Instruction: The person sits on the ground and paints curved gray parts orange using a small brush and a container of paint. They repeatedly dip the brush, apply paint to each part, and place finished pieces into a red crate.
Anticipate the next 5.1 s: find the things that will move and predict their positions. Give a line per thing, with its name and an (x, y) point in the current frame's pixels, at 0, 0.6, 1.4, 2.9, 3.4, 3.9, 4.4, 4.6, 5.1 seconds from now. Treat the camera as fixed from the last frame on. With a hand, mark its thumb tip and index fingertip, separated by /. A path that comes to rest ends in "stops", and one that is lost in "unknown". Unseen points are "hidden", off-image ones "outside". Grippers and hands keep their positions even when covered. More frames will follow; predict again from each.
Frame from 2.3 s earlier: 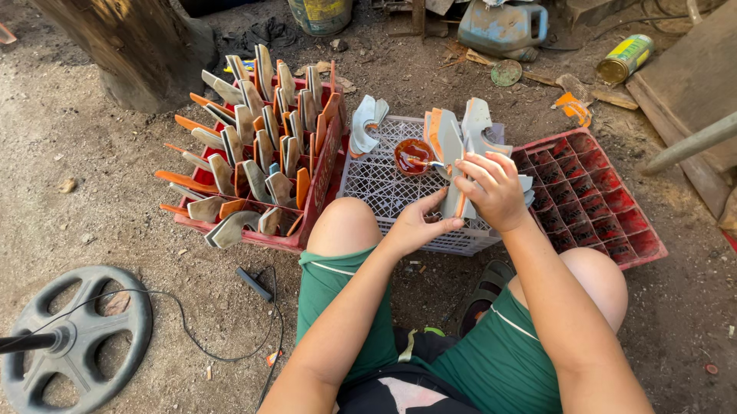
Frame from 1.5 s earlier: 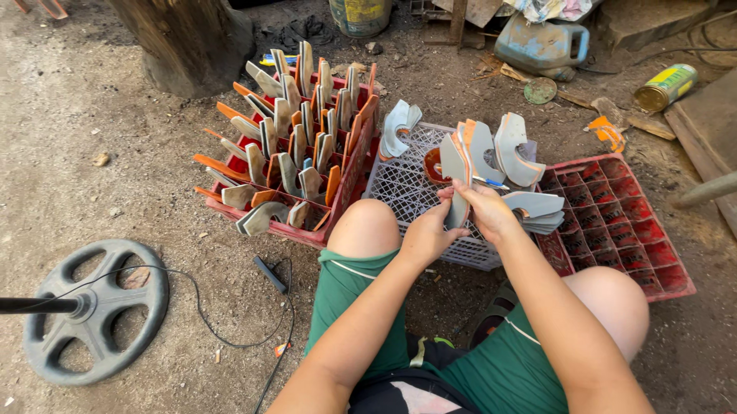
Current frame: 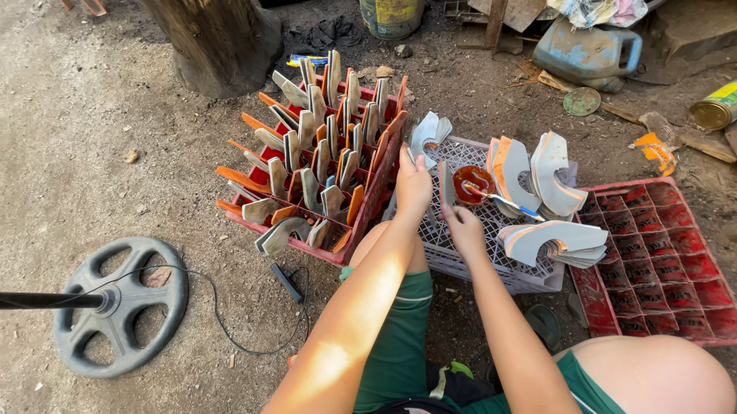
curved gray plastic part: (446, 186) (433, 182) (452, 195) (462, 195) (489, 162) (464, 156) (530, 207) (531, 209) (530, 200)
left hand: (420, 156)/(405, 143) (401, 147)/(412, 143) (437, 159)/(434, 148) (443, 154)/(455, 143) (484, 189)/(491, 183) (472, 177)/(478, 171) (514, 244)/(505, 220) (515, 249)/(510, 210) (493, 236)/(490, 215)
right hand: (445, 207)/(441, 217) (442, 227)/(458, 189) (466, 238)/(486, 178) (478, 248)/(481, 210) (480, 213)/(488, 188) (478, 215)/(503, 179) (565, 176)/(535, 182) (578, 176)/(548, 188) (576, 166)/(534, 172)

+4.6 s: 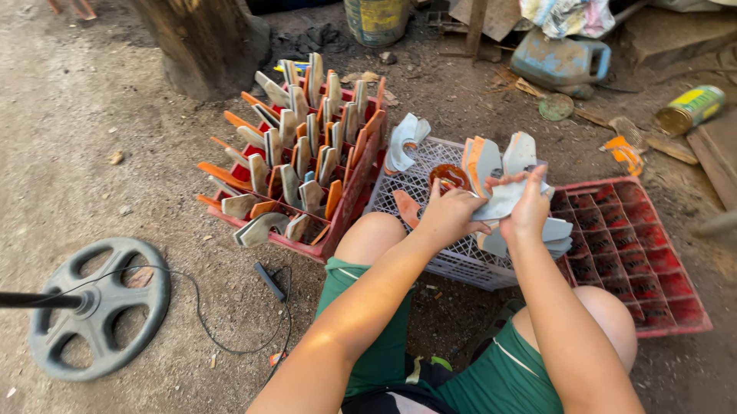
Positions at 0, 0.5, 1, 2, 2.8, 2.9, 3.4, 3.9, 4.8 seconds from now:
curved gray plastic part: (504, 199) (504, 192) (460, 153) (450, 160) (450, 160) (450, 161) (437, 151) (432, 154) (426, 154)
left hand: (489, 237)/(485, 200) (471, 226)/(468, 206) (443, 193)/(441, 166) (433, 192)/(432, 173) (434, 190)/(434, 173) (435, 192)/(433, 174) (435, 186)/(424, 168) (421, 174)/(418, 166) (421, 182)/(414, 169)
right hand: (546, 168)/(520, 179) (544, 159)/(508, 165) (480, 198)/(485, 191) (473, 200)/(480, 195) (473, 210)/(469, 202) (473, 209)/(467, 201) (473, 209)/(468, 201) (470, 210)/(466, 202) (463, 198)/(471, 191)

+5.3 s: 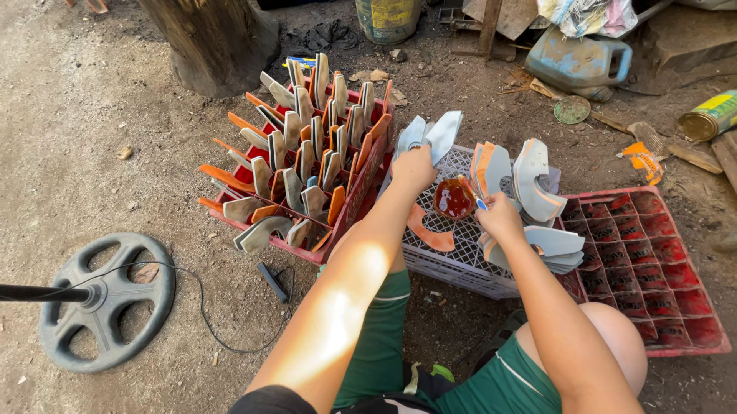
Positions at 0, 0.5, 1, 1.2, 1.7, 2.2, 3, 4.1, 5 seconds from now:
curved gray plastic part: (442, 136) (441, 151) (444, 160) (445, 163) (444, 160) (439, 157) (454, 166) (467, 168) (469, 168)
small blue and white brush: (474, 195) (490, 208) (481, 212) (483, 220) (488, 205) (488, 191) (478, 190) (489, 187) (488, 186)
left hand: (432, 173)/(424, 158) (427, 183)/(424, 175) (428, 193)/(425, 180) (427, 197)/(426, 181) (426, 194)/(426, 178) (421, 189)/(421, 173) (426, 191)/(431, 181) (436, 189)/(444, 174) (435, 189)/(446, 174)
right hand: (479, 213)/(488, 203) (496, 223)/(501, 211) (492, 226)/(494, 220) (501, 234)/(501, 229) (498, 216)/(499, 206) (498, 211)/(500, 201) (478, 207)/(488, 196) (499, 209)/(496, 199) (499, 211)/(498, 202)

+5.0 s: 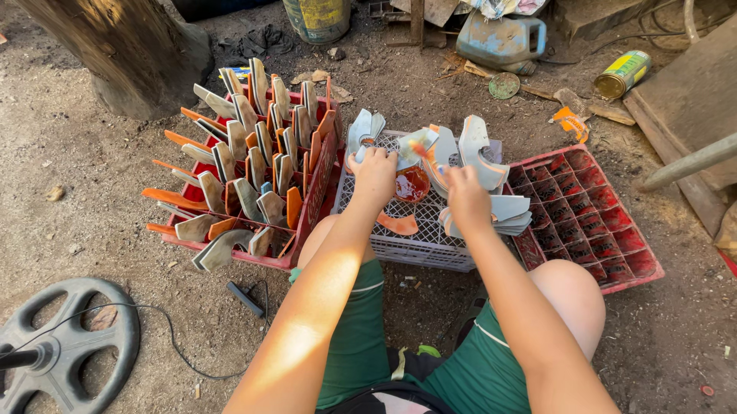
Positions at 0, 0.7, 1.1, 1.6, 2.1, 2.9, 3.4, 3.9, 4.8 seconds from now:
curved gray plastic part: (413, 148) (402, 139) (411, 145) (406, 145) (396, 168) (390, 156) (398, 157) (400, 163) (388, 154)
small blue and white brush: (433, 162) (451, 162) (429, 159) (453, 151) (425, 153) (421, 158) (463, 148) (457, 145) (436, 155)
left hand: (386, 174)/(393, 158) (385, 177)/(387, 156) (384, 178)/(391, 159) (387, 178)/(388, 158) (387, 152)/(406, 160) (377, 145)/(398, 153) (380, 153)/(404, 161) (387, 155)/(409, 165) (373, 146)/(397, 156)
right hand: (447, 183)/(445, 175) (462, 169)/(459, 165) (447, 179)/(446, 172) (464, 169)/(465, 163) (442, 169)/(441, 161) (449, 173)/(443, 163) (471, 163)/(471, 156) (471, 162)/(469, 153) (455, 172)/(452, 161)

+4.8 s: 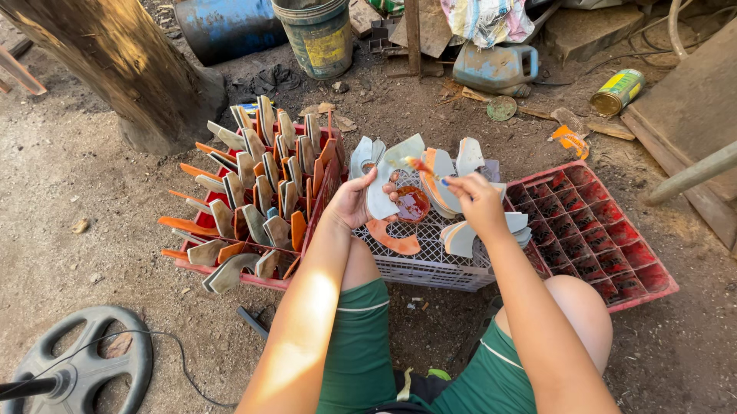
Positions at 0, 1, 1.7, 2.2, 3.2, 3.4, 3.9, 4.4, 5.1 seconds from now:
curved gray plastic part: (386, 174) (394, 180) (390, 154) (406, 155) (445, 198) (447, 198) (397, 179) stops
small blue and white brush: (432, 174) (420, 177) (462, 156) (459, 162) (468, 152) (467, 155) (428, 197) (429, 201) (419, 210)
left hand: (371, 167)/(395, 176) (381, 171)/(404, 179) (383, 162)/(401, 156) (404, 164)/(418, 158) (407, 232)/(429, 194) (409, 230)/(424, 196) (372, 205)/(377, 194) stops
right hand: (451, 189)/(447, 178) (449, 193)/(443, 183) (451, 172)/(455, 172) (437, 177)/(433, 191) (459, 182)/(460, 180) (458, 182)/(458, 183) (436, 205)/(442, 207) (440, 210)/(441, 205) (434, 215)/(430, 211)

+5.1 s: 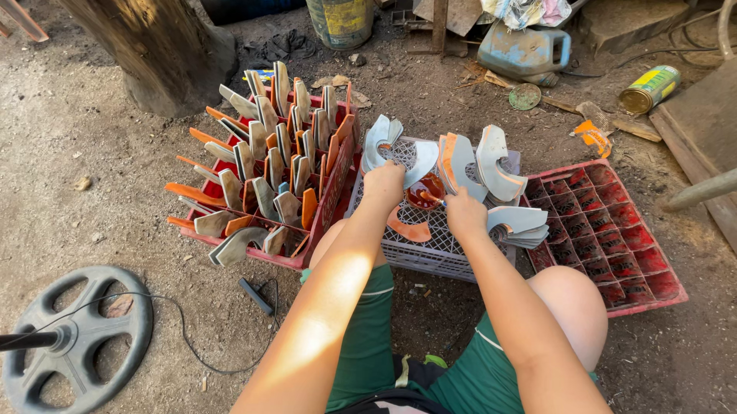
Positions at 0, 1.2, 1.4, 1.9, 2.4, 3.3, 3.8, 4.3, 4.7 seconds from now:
curved gray plastic part: (420, 163) (434, 166) (433, 171) (427, 160) (439, 169) (415, 157) (409, 152) (431, 163) (431, 169)
small blue and white brush: (435, 199) (433, 199) (463, 174) (446, 191) (470, 172) (431, 204) (464, 187) (475, 172) (466, 173)
left hand: (392, 190)/(398, 178) (400, 191)/(408, 179) (402, 188)/(413, 177) (395, 180)/(402, 174) (402, 187)/(416, 175) (384, 178)/(393, 167) (381, 173)/(386, 166) (398, 185)/(411, 167) (396, 186)/(412, 169)
right hand: (450, 206)/(446, 200) (454, 204)/(455, 195) (465, 194)/(470, 186) (459, 201)/(459, 197) (468, 190)/(473, 183) (444, 210)/(443, 205) (474, 191)/(479, 182) stops

